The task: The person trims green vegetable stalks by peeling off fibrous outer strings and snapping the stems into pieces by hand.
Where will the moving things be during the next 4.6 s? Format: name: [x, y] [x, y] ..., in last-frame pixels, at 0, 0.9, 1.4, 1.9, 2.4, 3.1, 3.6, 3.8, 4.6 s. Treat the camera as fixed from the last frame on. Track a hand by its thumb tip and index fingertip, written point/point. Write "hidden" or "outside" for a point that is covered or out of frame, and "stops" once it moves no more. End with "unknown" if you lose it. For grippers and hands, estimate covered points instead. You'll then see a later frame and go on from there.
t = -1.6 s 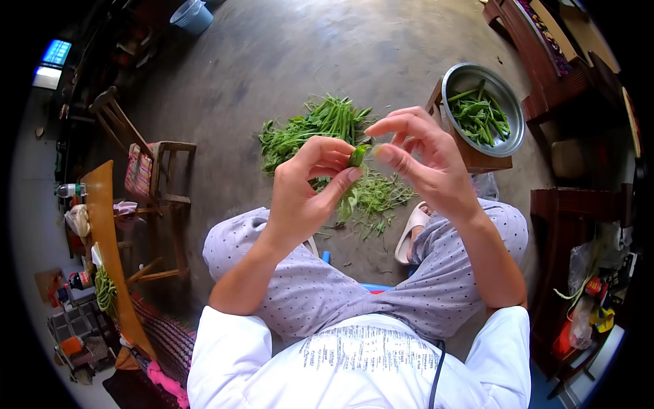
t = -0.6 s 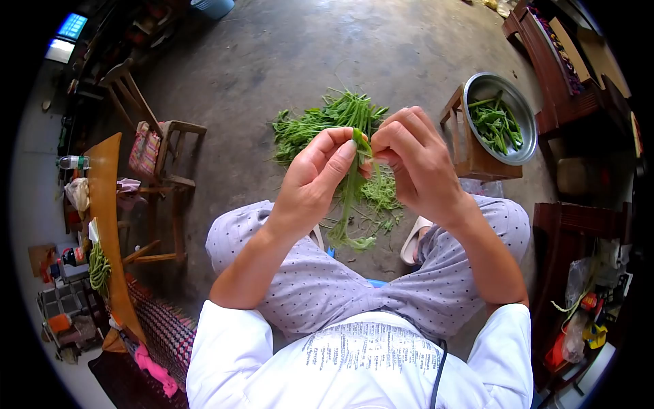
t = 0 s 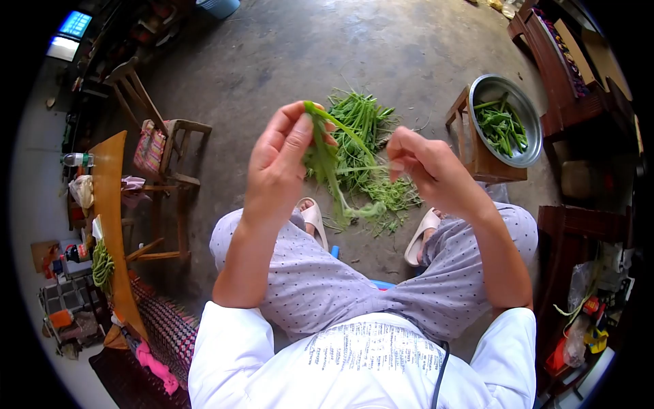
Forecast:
leafy green vegetable stalk: [325, 155] [328, 175] [355, 160] [360, 168] [371, 168] [368, 171] [360, 161] [361, 161] [351, 217]
left hand: [307, 121]/[321, 107] [319, 146]/[334, 129] [350, 162]/[355, 141] [354, 162]/[356, 142] [361, 158]/[365, 138] [361, 159]/[361, 140] [351, 150]/[348, 134] [353, 152]/[351, 137] [378, 173]/[375, 167]
right hand: [404, 168]/[400, 162] [369, 168]/[365, 146] [372, 161]/[369, 151] [371, 159]/[365, 160] [379, 147]/[368, 151] [387, 137]/[373, 137] [374, 146]/[366, 147] [374, 144]/[369, 144] [407, 118]/[387, 114]

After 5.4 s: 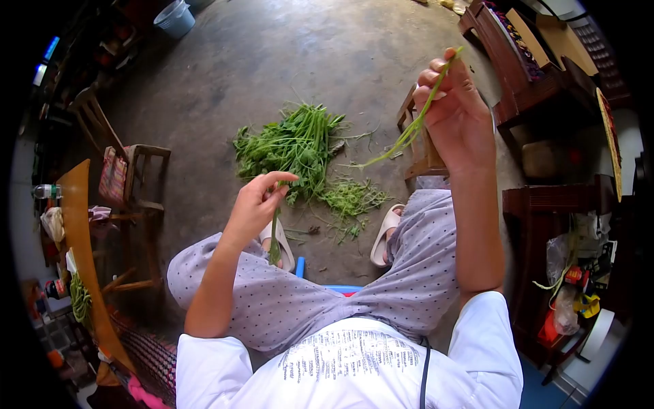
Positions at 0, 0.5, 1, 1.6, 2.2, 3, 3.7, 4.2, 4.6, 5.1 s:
leafy green vegetable stalk: [275, 227] [304, 221] [302, 223] [308, 220] [314, 227] [317, 222] [339, 191] [340, 189] [334, 163] [313, 161]
slender green stem piece: [423, 110] [342, 129] [346, 137] [346, 140] [414, 115] [370, 122] [423, 113] [405, 113] [395, 121] [361, 153]
left hand: [284, 193]/[288, 181] [325, 168]/[336, 163] [333, 170]/[347, 170] [339, 166]/[347, 166] [345, 185]/[339, 180] [352, 162]/[362, 163] [354, 147]/[366, 149] [367, 147]/[382, 142] [370, 158]/[376, 153] [346, 155]/[348, 145]
right hand: [471, 67]/[452, 49] [351, 101]/[346, 99] [348, 104]/[347, 108] [349, 112]/[350, 113] [469, 71]/[455, 61] [385, 95]/[382, 94] [466, 101]/[462, 94] unknown

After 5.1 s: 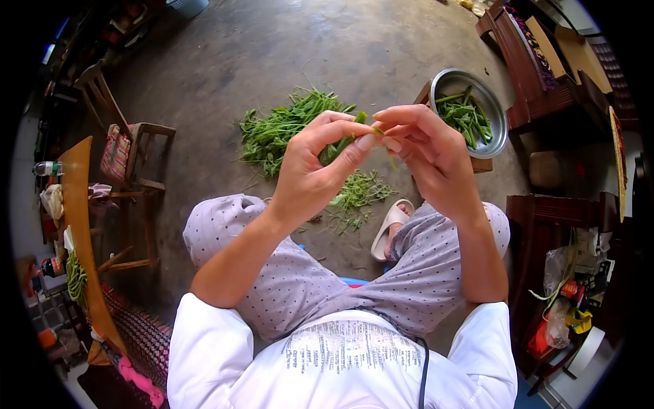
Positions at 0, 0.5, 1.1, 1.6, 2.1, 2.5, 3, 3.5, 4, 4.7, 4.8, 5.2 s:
leafy green vegetable stalk: [335, 149] [337, 155] [349, 160] [341, 156] [317, 187] [308, 188] [312, 181] [321, 189] [331, 181] [317, 182] [321, 186] [332, 191]
slender green stem piece: [386, 146] [378, 148] [496, 96] hidden hidden hidden hidden hidden hidden hidden hidden hidden
left hand: [371, 147]/[373, 137] [357, 147]/[359, 134] [375, 165]/[377, 157] [375, 158]/[380, 141] [329, 161]/[332, 134] [316, 165]/[317, 137] [318, 163]/[309, 147] [319, 163]/[313, 151] [324, 169]/[325, 155] [322, 162]/[321, 146] [322, 161]/[321, 144] [333, 167]/[332, 148]
right hand: [390, 145]/[380, 122] [376, 141]/[375, 132] [534, 82]/[530, 73] [368, 179]/[364, 157] [393, 141]/[391, 136] [340, 163]/[340, 144] [338, 160]/[332, 144] [341, 165]/[338, 154] [354, 164]/[353, 163] [347, 163]/[352, 154] [340, 159]/[350, 142] [344, 152]/[352, 143]

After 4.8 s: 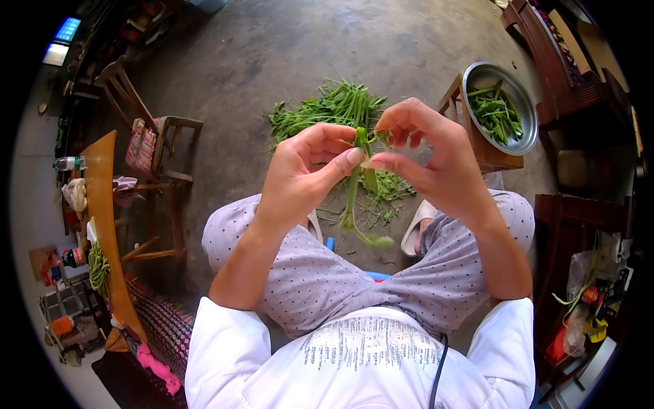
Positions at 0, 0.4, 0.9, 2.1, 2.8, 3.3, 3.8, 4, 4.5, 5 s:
leafy green vegetable stalk: [356, 179] [368, 184] [359, 177] [373, 158] [374, 163] [373, 159] [381, 170] [386, 173] [375, 178] [365, 136]
left hand: [358, 153]/[356, 136] [369, 160]/[367, 141] [356, 158]/[359, 131] [357, 143]/[357, 122] [360, 145]/[362, 123] [351, 136]/[356, 115] [339, 124]/[347, 112] [337, 125]/[350, 116] [348, 136]/[355, 125] [362, 138]/[358, 124]
right hand: [376, 152]/[387, 134] [381, 145]/[389, 136] [402, 145]/[398, 132] [391, 141]/[387, 132] [389, 144]/[386, 138] [389, 138]/[388, 132] [416, 108]/[417, 92] [389, 137]/[385, 119] [381, 144]/[382, 134] [386, 139]/[384, 134]

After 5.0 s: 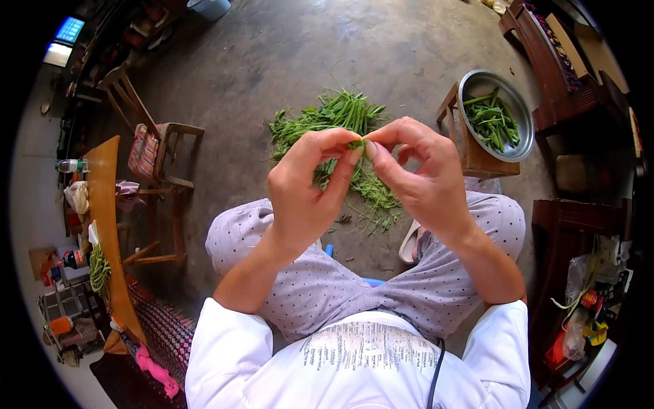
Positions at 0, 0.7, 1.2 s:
leafy green vegetable stalk: [356, 148] [361, 147] [362, 179]
left hand: [353, 150]/[349, 137] [353, 152]/[352, 138] [358, 176]/[362, 162]
right hand: [375, 151]/[374, 146] [370, 140]/[364, 136] [413, 103]/[392, 96]

